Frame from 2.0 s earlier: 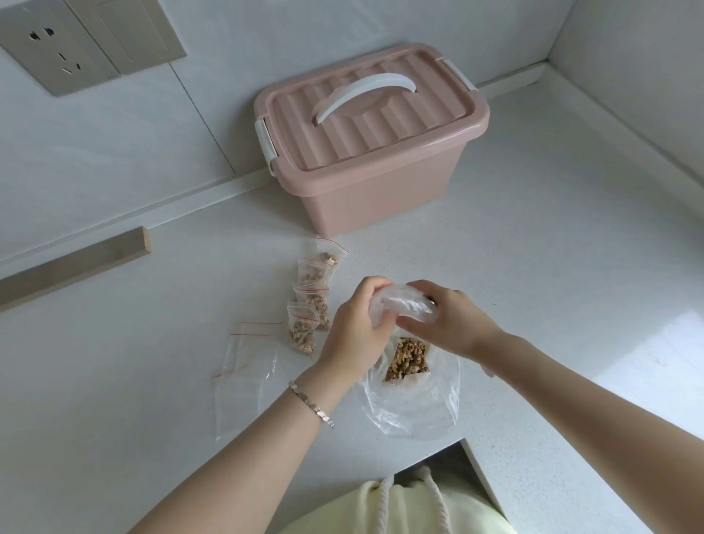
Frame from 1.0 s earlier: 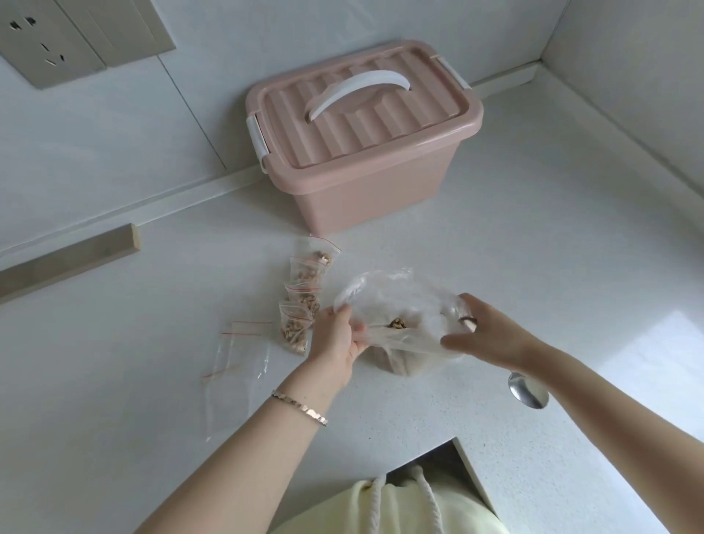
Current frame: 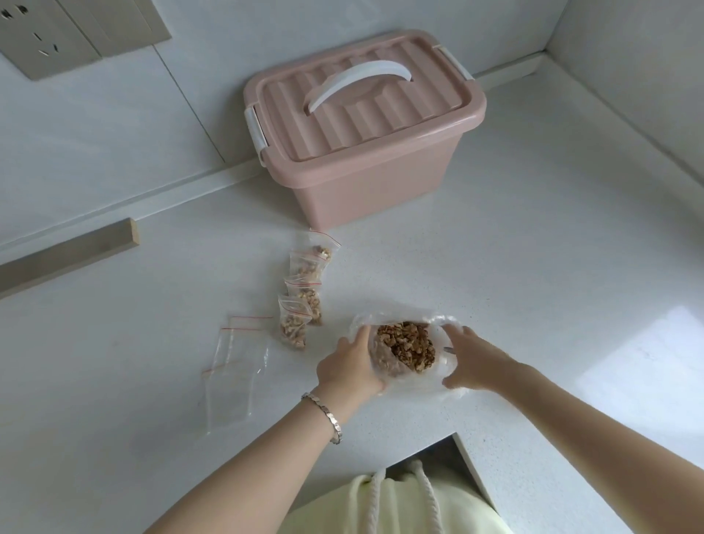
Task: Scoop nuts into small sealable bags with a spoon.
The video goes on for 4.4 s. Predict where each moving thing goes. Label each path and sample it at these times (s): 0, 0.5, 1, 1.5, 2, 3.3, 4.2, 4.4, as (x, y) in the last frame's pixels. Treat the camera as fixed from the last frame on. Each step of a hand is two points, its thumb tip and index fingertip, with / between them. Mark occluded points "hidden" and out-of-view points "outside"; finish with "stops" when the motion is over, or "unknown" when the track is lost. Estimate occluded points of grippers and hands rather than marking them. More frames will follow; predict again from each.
large clear plastic bag of nuts: (405, 350) (395, 343) (399, 349) (398, 361) (392, 368) (381, 371) stops
metal spoon: (450, 350) (459, 313) (455, 340) (452, 347) (443, 368) (439, 357) (361, 320) (352, 326)
small zip bag with red seal: (294, 323) (294, 323) (294, 323) (294, 323) (294, 323) (298, 323) (309, 336) (309, 342)
left hand: (391, 380)/(371, 324) (349, 367)/(359, 313) (380, 393)/(371, 326) (370, 391)/(367, 332) (376, 384)/(362, 334) (319, 325)/(284, 298) (333, 342)/(303, 312) (335, 341)/(313, 317)
right hand: (442, 382)/(436, 320) (441, 304)/(444, 314) (483, 313)/(469, 338) (487, 329)/(469, 345) (483, 351)/(460, 367) (480, 344)/(455, 358) (420, 306)/(390, 322) (401, 315)/(374, 329)

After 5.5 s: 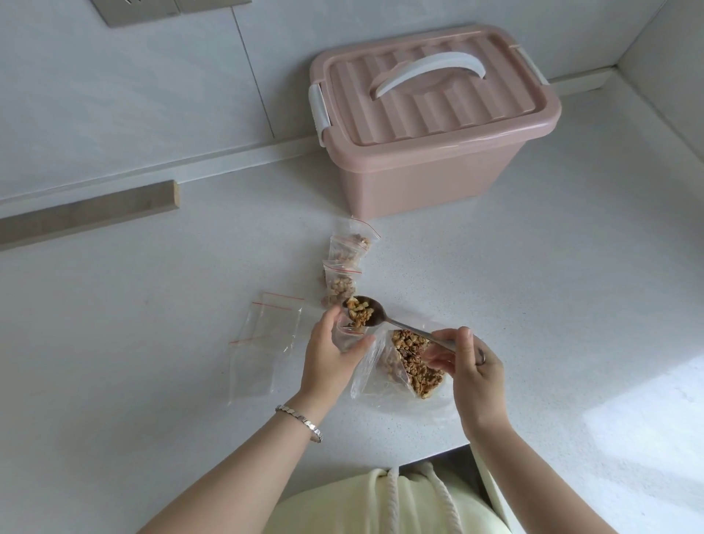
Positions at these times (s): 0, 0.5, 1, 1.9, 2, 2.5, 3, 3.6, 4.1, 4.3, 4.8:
metal spoon: (407, 328) (409, 330) (423, 331) (482, 375) (487, 380) (465, 388) (468, 389) (466, 381) (463, 369) stops
small zip bag with red seal: (352, 334) (351, 332) (342, 325) (336, 307) stops
small zip bag with red seal: (277, 322) (277, 322) (277, 322) (281, 307) (283, 301) (327, 333) (419, 355) (430, 367) (433, 368) (434, 381) (436, 379)
left hand: (373, 336)/(344, 303) (373, 337)/(348, 303) (361, 332)/(340, 300) (297, 323)/(261, 305) (294, 320)/(276, 305) (307, 334)/(311, 339) (387, 359)/(400, 360) (425, 353)/(417, 343) (445, 364)/(449, 383) stops
right hand: (461, 329)/(429, 336) (458, 328)/(426, 338) (487, 329)/(452, 341) (556, 366)/(514, 381) (559, 374)/(520, 388) (494, 402)/(485, 401) (497, 408)/(500, 402) (450, 374)/(446, 376) (437, 384)/(432, 373) (433, 391)/(428, 387) (445, 393)/(430, 383)

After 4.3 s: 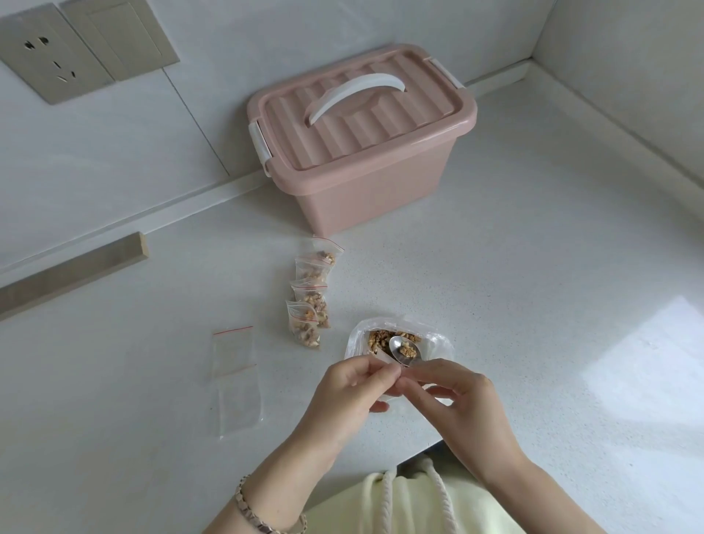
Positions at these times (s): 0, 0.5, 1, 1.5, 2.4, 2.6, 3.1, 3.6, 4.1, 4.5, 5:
metal spoon: (409, 355) (409, 355) (409, 355) (409, 355) (409, 355) (409, 355) (409, 355) (409, 355) (441, 372) (448, 368) (457, 353)
small zip bag with red seal: (392, 372) (391, 369) (393, 371) (396, 367) (387, 375) (392, 380) (403, 380) (396, 392) (349, 383) (347, 377) (342, 370)
left hand: (398, 361)/(408, 378) (401, 359)/(407, 377) (404, 362)/(411, 378) (405, 371)/(412, 385) (380, 377)/(374, 403) (379, 381)/(361, 396) (430, 433)/(416, 332) (412, 404)/(410, 358) (386, 408)/(360, 354) (378, 403)/(354, 351) (369, 383)/(350, 342)
right hand: (394, 382)/(386, 379) (399, 381)/(386, 374) (405, 379)/(396, 388) (384, 398)/(394, 400) (397, 382)/(412, 393) (415, 389)/(417, 395) (404, 390)/(418, 396) (407, 387)/(419, 393) (469, 385)/(478, 375) (481, 395)/(480, 381) (513, 346)/(478, 353)

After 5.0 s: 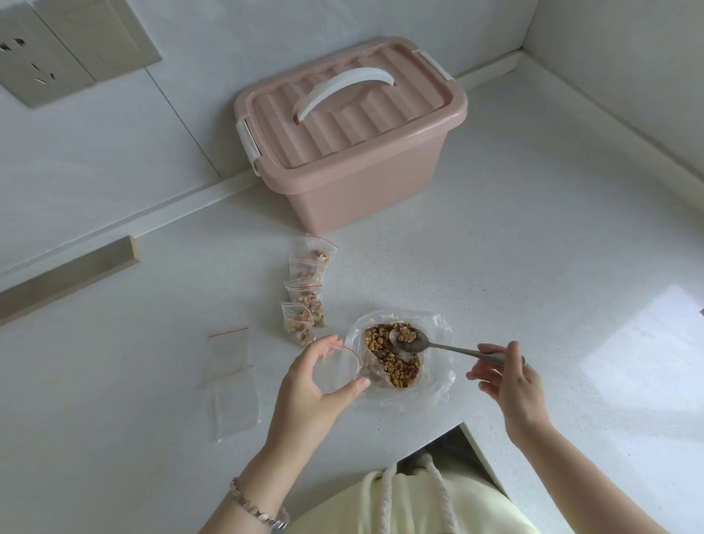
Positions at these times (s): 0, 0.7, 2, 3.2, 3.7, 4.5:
metal spoon: (453, 349) (427, 351) (420, 381) (422, 360) (431, 353) (426, 369)
small zip bag with red seal: (338, 370) (356, 370) (331, 391) (367, 387) (352, 390) (352, 391)
left hand: (366, 382)/(345, 342) (382, 381)/(364, 339) (357, 399)/(341, 366) (387, 396)/(376, 362) (373, 398)/(358, 359) (378, 399)/(359, 360)
right hand: (510, 340)/(474, 348) (466, 343)/(440, 351) (464, 373)/(435, 381) (459, 350)/(440, 361) (454, 358)/(439, 363) (475, 363)/(447, 373)

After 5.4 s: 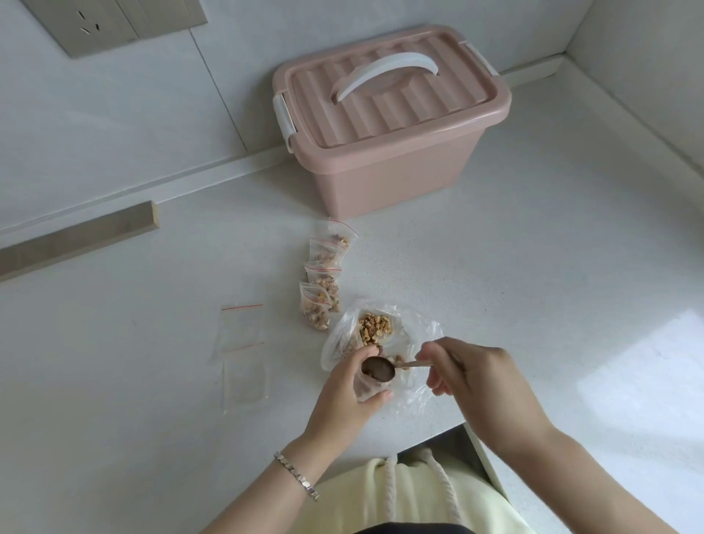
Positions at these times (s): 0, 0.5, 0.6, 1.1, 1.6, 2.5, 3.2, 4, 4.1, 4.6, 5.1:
metal spoon: (411, 364) (437, 370) (439, 370) (433, 385) (441, 373) (428, 348) (439, 355) (423, 379) (425, 375) (439, 352) (433, 337)
small zip bag with red seal: (373, 379) (356, 381) (358, 381) (361, 378) (360, 379) (358, 377) (355, 377) (354, 376) (352, 377) (369, 379) (359, 375)
left hand: (392, 392)/(380, 348) (379, 395)/(368, 351) (378, 396)/(369, 354) (380, 393)/(371, 352) (381, 390)/(369, 352) (378, 389)/(365, 344) (376, 386)/(358, 346) (374, 385)/(362, 345) (373, 388)/(361, 347) (388, 388)/(372, 345) (382, 387)/(367, 346)
right hand: (423, 346)/(414, 372) (471, 363)/(455, 375) (475, 369)/(456, 378) (475, 386)/(450, 395) (497, 367)/(465, 379) (469, 350)/(443, 355) (475, 368)/(453, 370) (463, 372)/(436, 382) (472, 369)/(444, 379) (490, 316)/(460, 346) (467, 325)/(451, 344)

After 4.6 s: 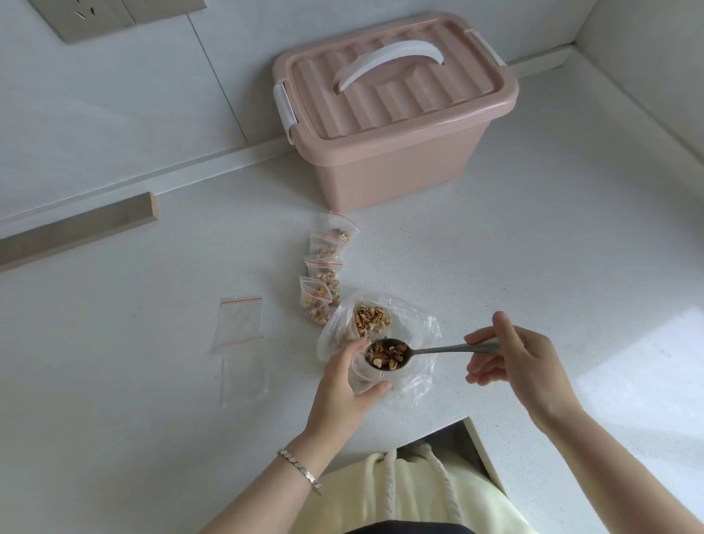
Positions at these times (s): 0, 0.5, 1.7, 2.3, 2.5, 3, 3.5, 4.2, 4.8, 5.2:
metal spoon: (440, 349) (435, 334) (425, 378) (451, 340) (448, 344) (448, 339) (462, 337) (448, 347) (438, 350) (460, 346)
small zip bag with red seal: (368, 374) (359, 370) (359, 370) (373, 369) (379, 373) (351, 373) (279, 346) (301, 315) stops
small zip bag with red seal: (244, 372) (244, 372) (244, 372) (244, 372) (244, 372) (244, 372) (244, 372) (244, 372) (247, 372) (349, 334)
left hand: (389, 384)/(372, 340) (382, 382)/(367, 342) (381, 382)/(366, 342) (397, 382)/(381, 340) (402, 385)/(387, 341) (373, 383)/(358, 348) (310, 342)/(267, 317) (318, 318)/(312, 317) (265, 384)/(254, 385) (340, 359)/(345, 367)
right hand: (493, 313)/(462, 343) (469, 322)/(453, 341) (464, 367)/(438, 381) (517, 305)/(482, 334) (494, 296)/(469, 332) (509, 305)/(470, 331) (536, 305)/(490, 333) (500, 319)/(470, 344) (478, 339)/(454, 365) (444, 309)/(411, 312)

